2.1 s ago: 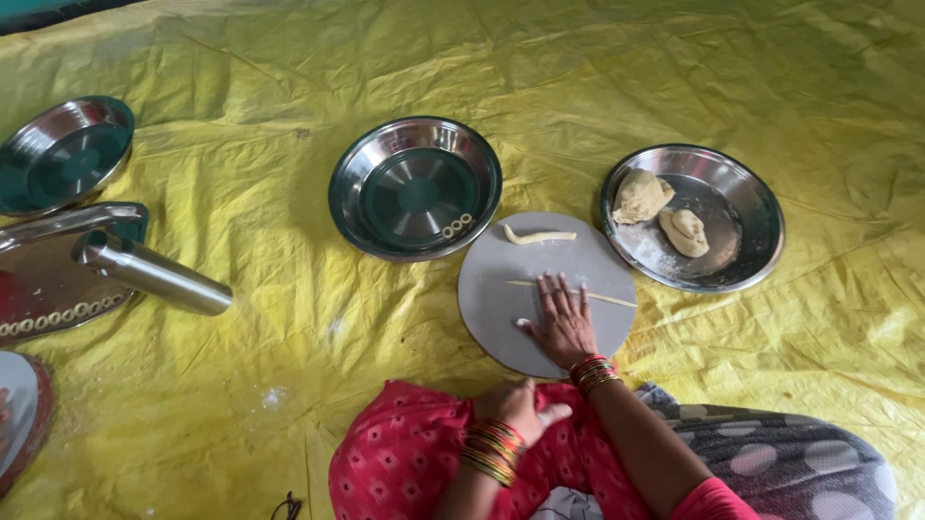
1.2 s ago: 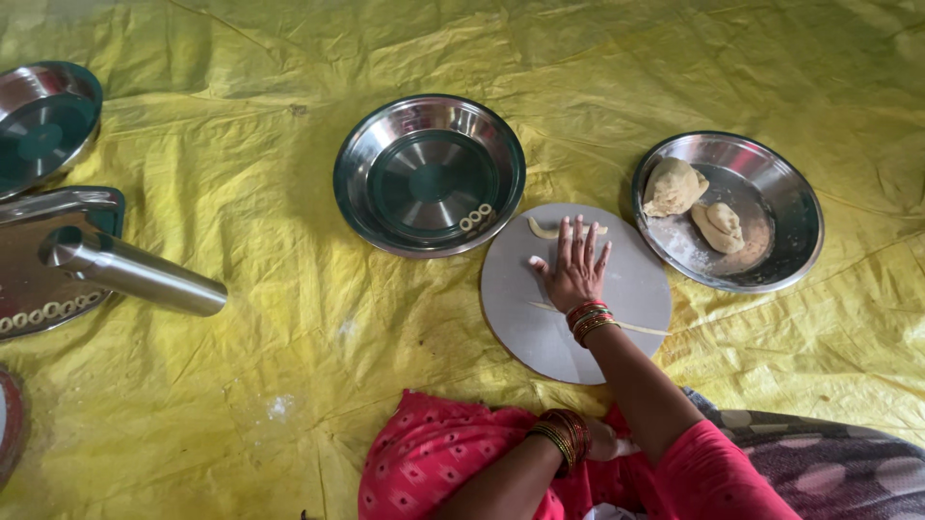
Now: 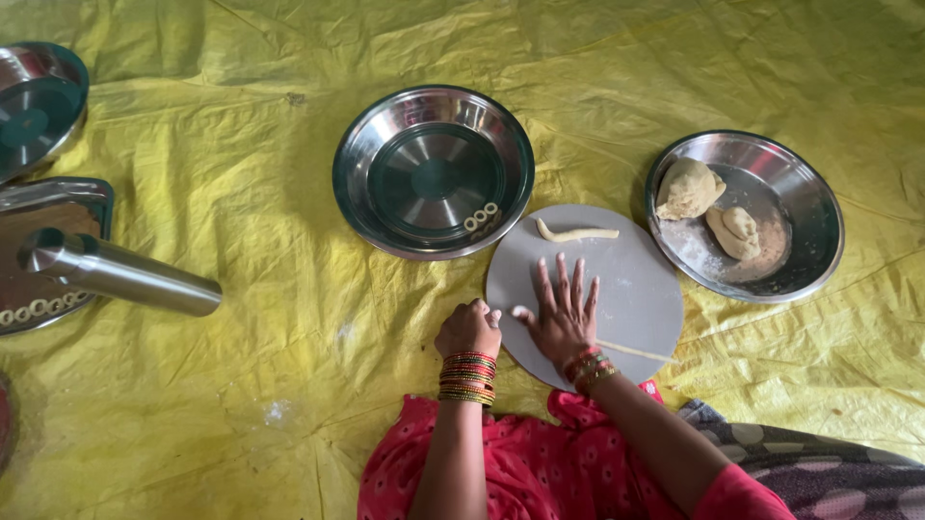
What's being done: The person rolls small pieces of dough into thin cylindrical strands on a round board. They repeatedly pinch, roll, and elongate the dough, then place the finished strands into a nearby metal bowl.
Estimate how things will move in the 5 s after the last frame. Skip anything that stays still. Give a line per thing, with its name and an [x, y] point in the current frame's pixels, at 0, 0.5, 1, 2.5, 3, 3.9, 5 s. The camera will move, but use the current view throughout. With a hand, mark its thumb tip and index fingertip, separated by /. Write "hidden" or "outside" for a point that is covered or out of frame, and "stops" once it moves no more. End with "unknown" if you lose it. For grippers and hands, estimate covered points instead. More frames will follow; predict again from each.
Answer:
thin dough strand: [596, 344] [597, 330] [594, 338] [602, 316] [602, 320] [599, 328] [599, 329]
left hand: [497, 310]/[485, 314] [496, 333]/[491, 332] [501, 333]/[493, 334] stops
right hand: [513, 307]/[543, 260] [511, 288]/[543, 246] [507, 299]/[540, 255] [537, 269]/[572, 227] [538, 277]/[573, 236] [525, 288]/[557, 243] [544, 288]/[578, 243]

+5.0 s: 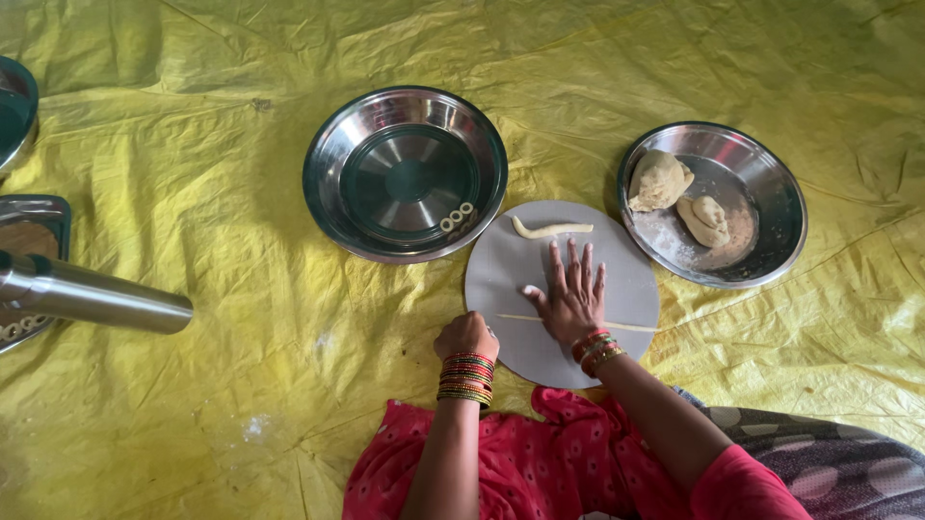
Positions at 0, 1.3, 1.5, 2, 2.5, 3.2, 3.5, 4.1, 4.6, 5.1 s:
thin dough strand: [578, 324] [575, 303] [571, 305] [573, 314] [574, 316] [574, 315] [575, 314] [576, 292] [573, 297] [573, 300]
right hand: [522, 285]/[555, 240] [540, 235]/[575, 194] [530, 246]/[559, 199] [533, 269]/[566, 227] [534, 276]/[565, 234] [548, 287]/[574, 241] [551, 284]/[578, 240] [559, 247]/[591, 202] [562, 253]/[593, 211] [562, 259]/[594, 218]

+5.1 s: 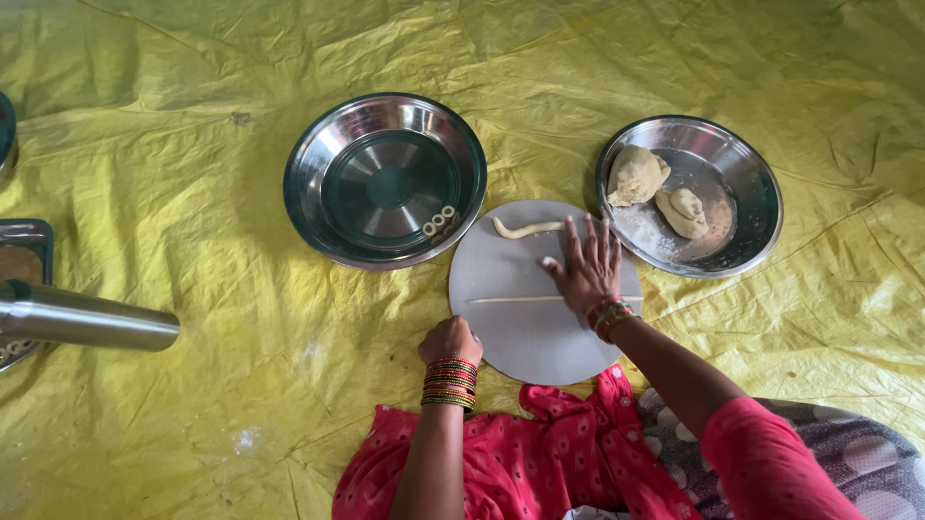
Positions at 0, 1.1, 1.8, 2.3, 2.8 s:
right hand: [542, 259]/[572, 218] [543, 274]/[565, 230] [552, 269]/[574, 226] [563, 274]/[587, 229] [556, 278]/[578, 235]

